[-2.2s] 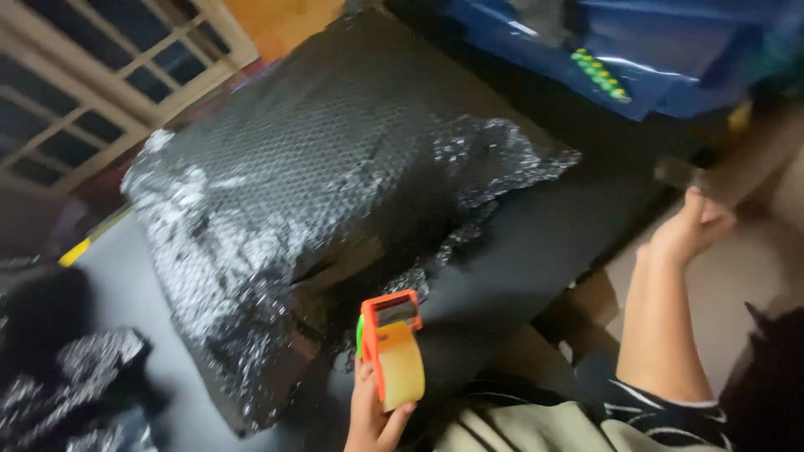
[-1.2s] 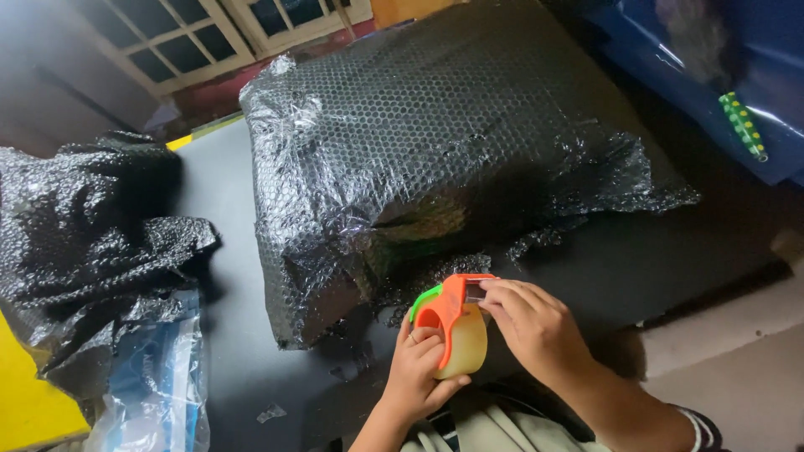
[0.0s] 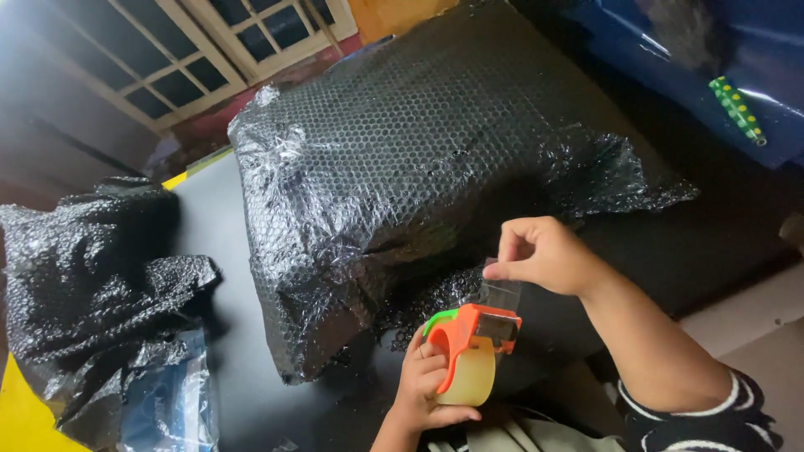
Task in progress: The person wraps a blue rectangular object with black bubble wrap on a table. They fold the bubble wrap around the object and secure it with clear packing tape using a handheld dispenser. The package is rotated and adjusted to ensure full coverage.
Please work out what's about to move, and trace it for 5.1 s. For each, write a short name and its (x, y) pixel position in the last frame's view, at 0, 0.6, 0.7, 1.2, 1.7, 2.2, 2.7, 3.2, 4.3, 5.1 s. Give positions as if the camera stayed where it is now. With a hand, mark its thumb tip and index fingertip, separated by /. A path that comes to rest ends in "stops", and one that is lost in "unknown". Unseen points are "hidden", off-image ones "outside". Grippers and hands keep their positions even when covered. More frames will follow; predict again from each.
orange tape dispenser with tape roll: (470, 354) (460, 361) (459, 356) (457, 358) (452, 349) stops
clear tape strip: (501, 286) (535, 283) (596, 251) (769, 253) (774, 257) stops
clear tape strip: hidden hidden hidden hidden hidden hidden hidden (471, 391) (492, 274) (737, 272)
left hand: (478, 417)/(460, 384) (468, 411)/(459, 381) (468, 409)/(462, 378) (466, 410)/(459, 377) (469, 405)/(463, 376) (480, 404)/(474, 365) (485, 402)/(471, 366) (485, 408)/(473, 374) (473, 401)/(463, 377) (476, 402)/(457, 377)
right hand: (484, 274)/(514, 268) (540, 263)/(559, 269) (605, 246)/(629, 254) (771, 249)/(782, 281) outside (478, 328)/(484, 296) (477, 338)/(478, 339) (477, 383)/(505, 385) (488, 267)/(504, 274) (741, 273)/(746, 305)

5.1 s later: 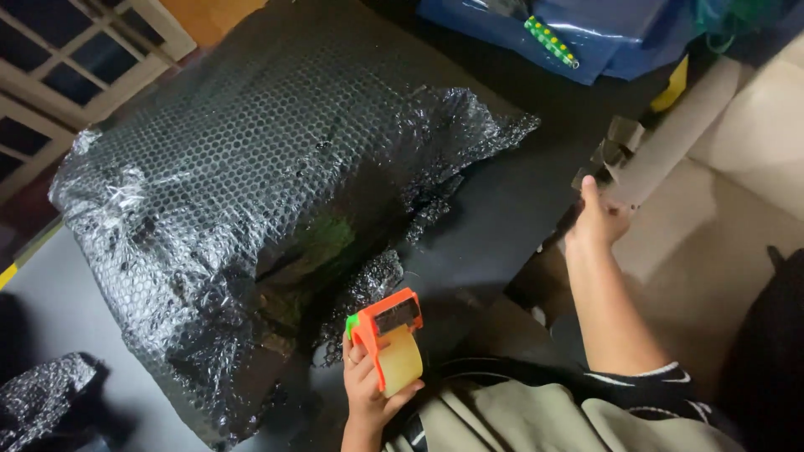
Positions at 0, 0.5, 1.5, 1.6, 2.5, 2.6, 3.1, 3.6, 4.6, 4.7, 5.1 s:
clear tape strip: hidden hidden hidden hidden (399, 271) (397, 263) (398, 279) (408, 241) (559, 218) stops
left hand: (420, 382)/(397, 366) (414, 377)/(399, 354) (426, 369)/(404, 352) (424, 367)/(402, 348) (423, 392)/(402, 364) (423, 391)/(401, 364) (417, 386)/(401, 364) (426, 388)/(407, 365) (422, 389)/(401, 358) (422, 386)/(401, 358) (425, 383)/(408, 352)
right hand: (593, 180)/(604, 205) (585, 194)/(601, 211) (394, 316)/(396, 317) (398, 328)/(394, 323) (391, 260)/(416, 257) (384, 254)/(410, 248) (378, 270)/(399, 265) (407, 236)/(425, 237) (556, 211)/(563, 232) (557, 217)/(559, 240) (452, 303)/(456, 270)

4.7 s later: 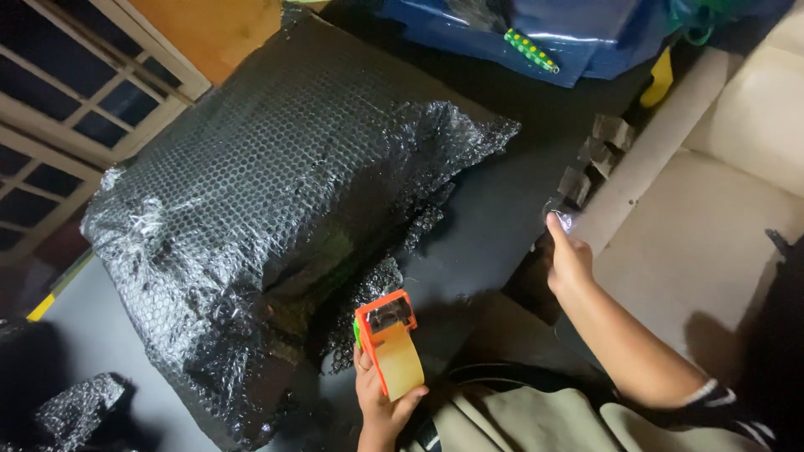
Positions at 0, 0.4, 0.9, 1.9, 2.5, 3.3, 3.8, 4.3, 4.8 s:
orange tape dispenser with tape roll: (389, 344) (385, 347) (392, 345) (410, 351) (414, 344) (410, 349) stops
clear tape strip: hidden hidden hidden (417, 325) (414, 284) (530, 249) (522, 251) stops
left hand: (425, 387)/(404, 362) (425, 383)/(408, 353) (434, 377)/(410, 355) (438, 395)/(420, 372) (438, 393)/(417, 377) (435, 397)/(419, 365) (435, 398)/(420, 369) (440, 390)/(425, 365) (448, 386)/(425, 362)
right hand: (551, 217)/(557, 239) (444, 302)/(446, 269) (389, 329)/(394, 328) (427, 310)/(458, 304) (401, 287)/(420, 270) (536, 250)/(559, 253) (527, 248)/(541, 259) (505, 281)/(519, 267) (417, 321)/(418, 321)

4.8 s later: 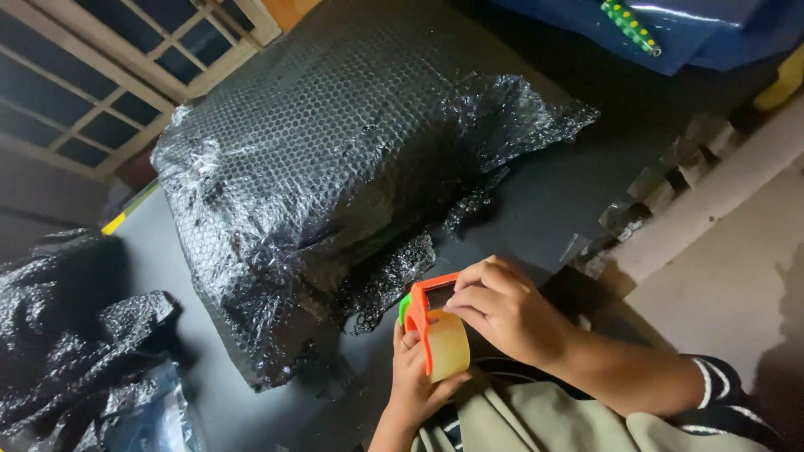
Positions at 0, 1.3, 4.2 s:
orange tape dispenser with tape roll: (435, 326) (429, 325) (196, 412)
clear tape strip: hidden (451, 317) (582, 256)
left hand: (470, 372)/(449, 343) (457, 383)/(442, 340) (243, 401)/(217, 437)
right hand: (450, 303)/(451, 303) (453, 326)/(484, 317) (573, 159)/(582, 158)

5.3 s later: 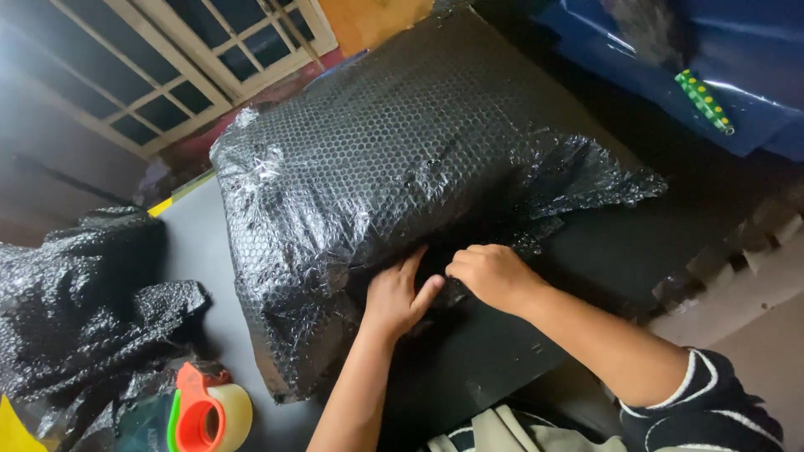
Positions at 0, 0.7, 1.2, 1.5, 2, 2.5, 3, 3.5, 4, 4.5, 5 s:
black bubble-wrapped package: (408, 186) (400, 191) (401, 193) (402, 189) (405, 189) (419, 182) (419, 179) (414, 184) (410, 188) (408, 169) (407, 182)
clear tape strip: (779, 220) (779, 220) (779, 220) (779, 220) (779, 220) (779, 220) (779, 220) (779, 220) (779, 220) (779, 220) outside
left hand: (440, 278)/(426, 246) (417, 279)/(420, 270) (417, 277)/(423, 270) (435, 280)/(422, 265) (419, 272)/(416, 269) (410, 245)/(409, 245) (407, 237)/(404, 235) (413, 235)/(389, 223) (411, 230)/(395, 232) (390, 258)/(407, 233) (373, 255)/(405, 235)
right hand: (454, 273)/(464, 279) (449, 273)/(459, 258) (450, 271)/(439, 263) (444, 255)/(435, 260) (433, 262)/(423, 250) (452, 253)/(457, 236) (455, 242)/(457, 250) (450, 232)/(451, 243) (469, 248)/(468, 248) outside outside

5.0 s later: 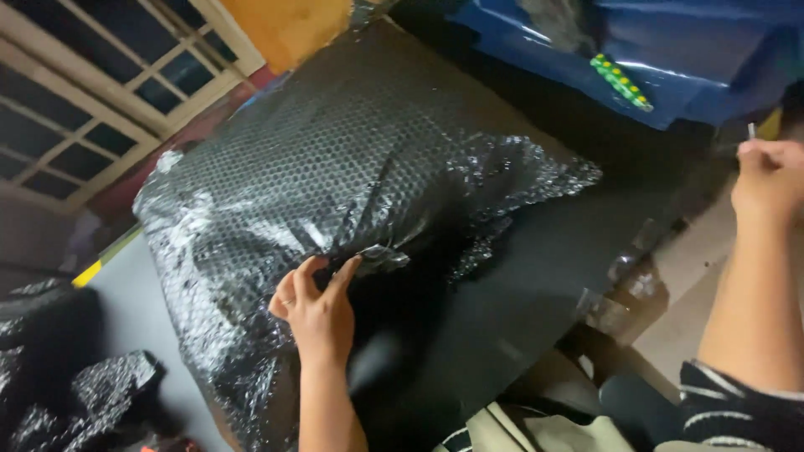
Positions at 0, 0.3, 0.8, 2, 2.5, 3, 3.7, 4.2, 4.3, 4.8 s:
black bubble-wrapped package: (342, 213) (341, 209) (335, 211) (336, 209) (335, 210) (338, 210) (331, 219) (345, 206) (346, 203) (350, 184)
clear tape strip: (746, 138) (485, 245) (376, 260) (355, 257) (353, 259) (360, 255) (351, 257) hidden hidden hidden
left hand: (325, 289)/(355, 263) (354, 274)/(352, 259) (351, 272)/(352, 257) (370, 274)/(350, 261) (364, 272)/(353, 262) (365, 269)/(356, 260) (334, 293)/(319, 271) (228, 394)/(184, 381) (230, 399)/(196, 383) (252, 419)/(234, 415)
right hand: (749, 148)/(741, 148) (513, 246)/(519, 257) (397, 264)/(412, 277) (373, 254)/(371, 254) (368, 249)/(364, 249) (377, 236)/(379, 232) (376, 261)/(371, 243) (367, 365)/(345, 302) (360, 399)/(322, 354) (291, 349)/(292, 351)

